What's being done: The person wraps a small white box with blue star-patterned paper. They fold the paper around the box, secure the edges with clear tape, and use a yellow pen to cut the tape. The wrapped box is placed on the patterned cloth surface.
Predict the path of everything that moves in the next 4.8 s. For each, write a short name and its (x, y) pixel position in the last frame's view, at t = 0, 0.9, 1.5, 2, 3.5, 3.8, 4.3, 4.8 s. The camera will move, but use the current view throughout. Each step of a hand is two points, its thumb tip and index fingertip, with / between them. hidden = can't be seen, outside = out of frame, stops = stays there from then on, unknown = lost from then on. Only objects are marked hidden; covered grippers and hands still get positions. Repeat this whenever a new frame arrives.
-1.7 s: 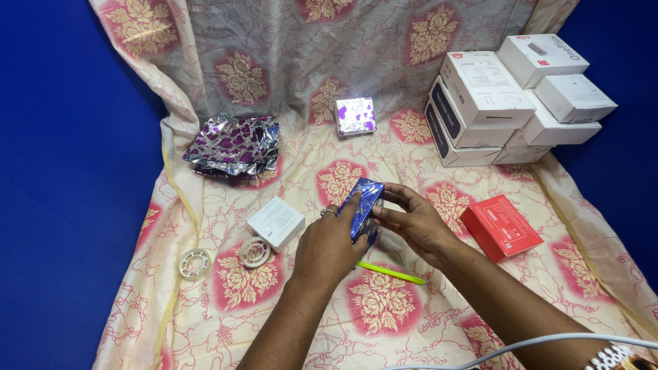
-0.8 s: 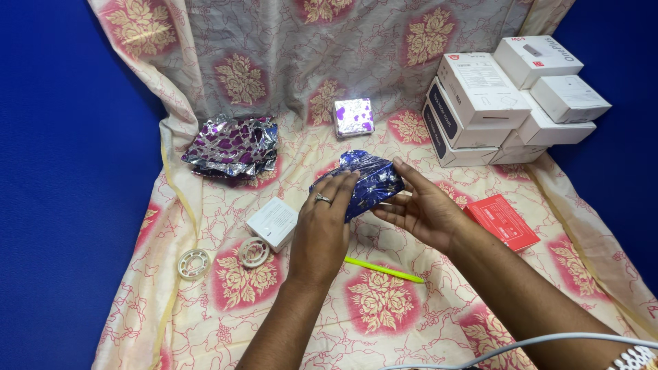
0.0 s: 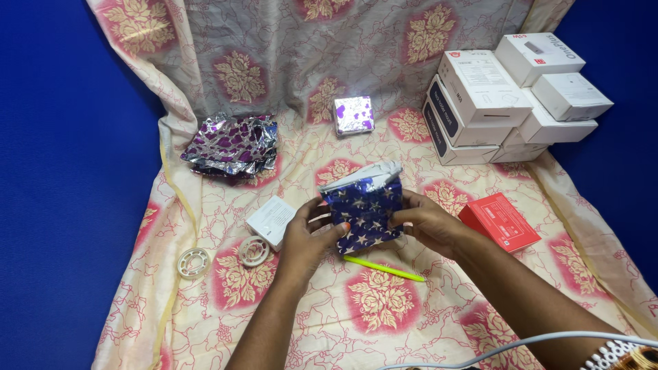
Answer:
box in blue star-patterned paper: (364, 210) (366, 199) stops
left hand: (345, 228)/(319, 198) (355, 209)/(335, 180) (357, 204)/(334, 177) (349, 215)/(333, 181) (353, 203)/(337, 174) (351, 195)/(340, 177) (350, 195)/(340, 179) (346, 188)/(339, 180)
right hand: (392, 220)/(380, 199) (390, 204)/(385, 184) (403, 190)/(391, 168) (343, 189)/(335, 175) (389, 197)/(385, 171) (381, 187)/(383, 176) (380, 179)/(381, 177) (377, 180)/(381, 177)

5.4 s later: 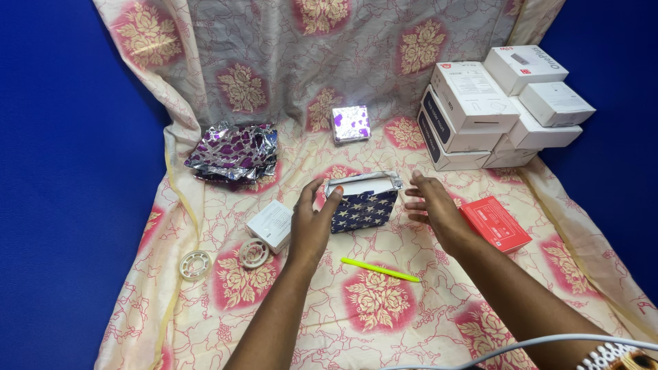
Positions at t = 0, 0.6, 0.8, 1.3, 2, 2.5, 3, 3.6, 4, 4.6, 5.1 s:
yellow pen: (380, 270) (380, 273) (379, 263) (328, 240) (266, 193) (265, 195) (267, 199) (260, 206) stops
small white box: (271, 224) (271, 224) (271, 224) (271, 224) (257, 225) (259, 229) (260, 229) (256, 230) stops
left hand: (338, 193)/(322, 182) (316, 253)/(303, 236) (280, 254)/(262, 235) (255, 258)/(249, 247) (253, 243)/(251, 238) (253, 243)/(248, 235) (246, 239)/(246, 239) (249, 252)/(250, 256) stops
right hand: (414, 179)/(410, 185) (391, 285)/(388, 270) (385, 275)/(384, 262) (330, 248)/(333, 239) (257, 213)/(262, 206) (254, 212)/(258, 209) (259, 213)/(257, 212) (255, 227)/(255, 220) stops

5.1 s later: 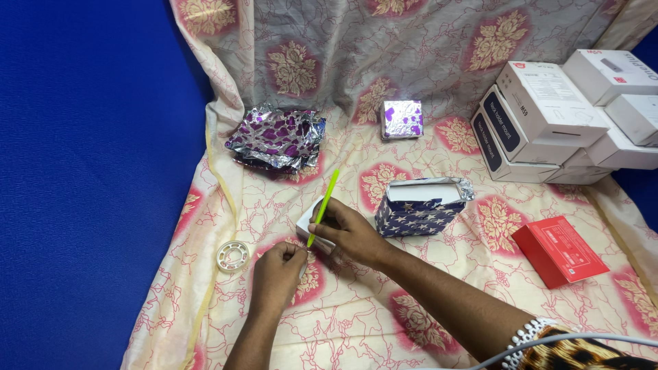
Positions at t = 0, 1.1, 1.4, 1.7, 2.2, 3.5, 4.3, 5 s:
yellow pen: (323, 208) (324, 220) (339, 195) (357, 230) (375, 281) stops
clear tape roll: hidden (303, 278) (300, 278) (302, 269) (307, 259) hidden (301, 244) (301, 244)
small white box: (315, 226) (317, 229) (325, 234) stops
left hand: (304, 250)/(303, 258) (303, 257)/(305, 263) (300, 255)/(304, 259) (300, 253)/(305, 256) (305, 249)/(310, 249) (300, 226)/(291, 219) (316, 250)/(320, 249) (315, 238)/(322, 249)
right hand: (312, 228)/(311, 217) (312, 240)/(314, 233) (324, 217)/(323, 212) (356, 255)/(359, 227) (336, 254)/(334, 230) (311, 212)/(324, 202) (312, 222)/(322, 208) (313, 222)/(322, 212)

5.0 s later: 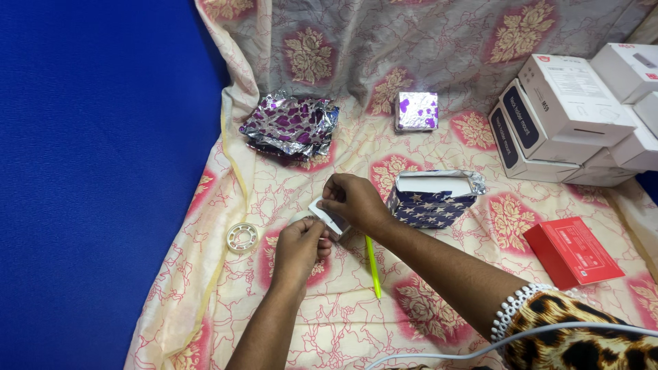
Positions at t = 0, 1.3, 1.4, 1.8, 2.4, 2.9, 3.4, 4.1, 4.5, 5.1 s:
box in blue star-patterned paper: (435, 199) (435, 199) (435, 199) (435, 199) (435, 199) (443, 202) (456, 201) (448, 205) (441, 208) (430, 208)
small white box: (329, 217) (344, 206) stops
left hand: (321, 223)/(327, 234) (358, 256)/(358, 257) (364, 257)/(363, 259) (378, 243)/(376, 248) (405, 232)/(399, 232) (453, 222)/(425, 155) (473, 206)/(447, 150) (464, 196)/(444, 159) (462, 196)/(445, 165) (451, 194)/(446, 175)
right hand: (320, 207)/(329, 198) (373, 241)/(366, 247) (378, 244)/(371, 249) (390, 235)/(385, 238) (422, 230)/(417, 227) (514, 191)/(508, 188) (489, 212)/(541, 169) (474, 193)/(529, 162) (478, 189)/(524, 157) (470, 202)/(470, 203)

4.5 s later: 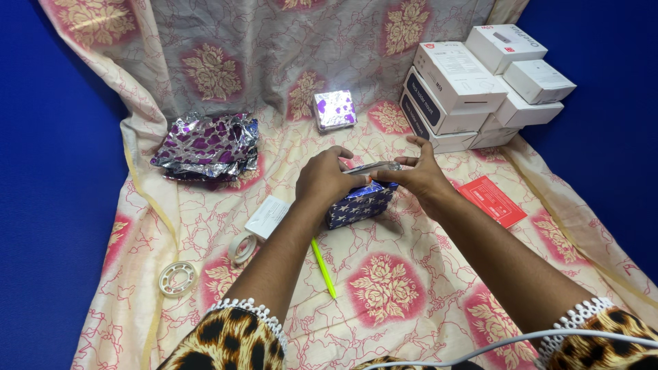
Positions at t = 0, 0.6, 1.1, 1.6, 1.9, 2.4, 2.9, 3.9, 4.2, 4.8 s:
left hand: (366, 183)/(347, 158) (359, 183)/(354, 166) (360, 185)/(354, 168) (361, 185)/(353, 168) (361, 184)/(354, 170) (361, 184)/(355, 170) (360, 183)/(358, 175) (366, 186)/(356, 166) (360, 180)/(351, 160) (359, 181)/(329, 153)
right hand: (378, 174)/(413, 138) (371, 187)/(373, 189) (362, 192)/(365, 193) (361, 194)/(374, 189) (372, 188)/(378, 188) (373, 185)/(381, 186) (375, 189)/(394, 169) (380, 181)/(379, 169) (378, 179)/(379, 168) (380, 175)/(382, 164)

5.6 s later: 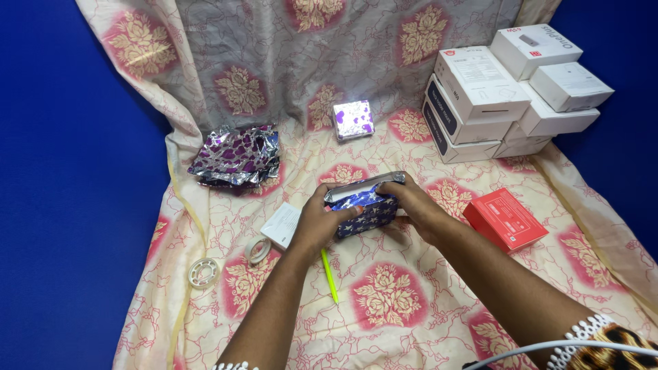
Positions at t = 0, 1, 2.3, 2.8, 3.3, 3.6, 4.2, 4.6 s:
yellow pen: (329, 272) (329, 272) (281, 210) (289, 202) (283, 207) (282, 210) (273, 220) (279, 214)
clear tape roll: (259, 251) (259, 251) (255, 253) (268, 260) (264, 277) (264, 276) (270, 276) (270, 272)
small white box: (281, 224) (281, 224) (284, 246) (296, 245) (293, 247) (292, 249) (295, 238) (293, 246)
left hand: (359, 212)/(344, 190) (312, 209)/(296, 192) (263, 252)/(253, 245) (258, 247)/(263, 247) (262, 256)/(266, 262) stops
right hand: (382, 189)/(386, 181) (348, 218)/(349, 208) (263, 235)/(261, 227) (272, 220)/(271, 215) (270, 227)/(267, 221) (267, 233)/(265, 225) (264, 245)/(265, 228) (265, 240)/(269, 230)

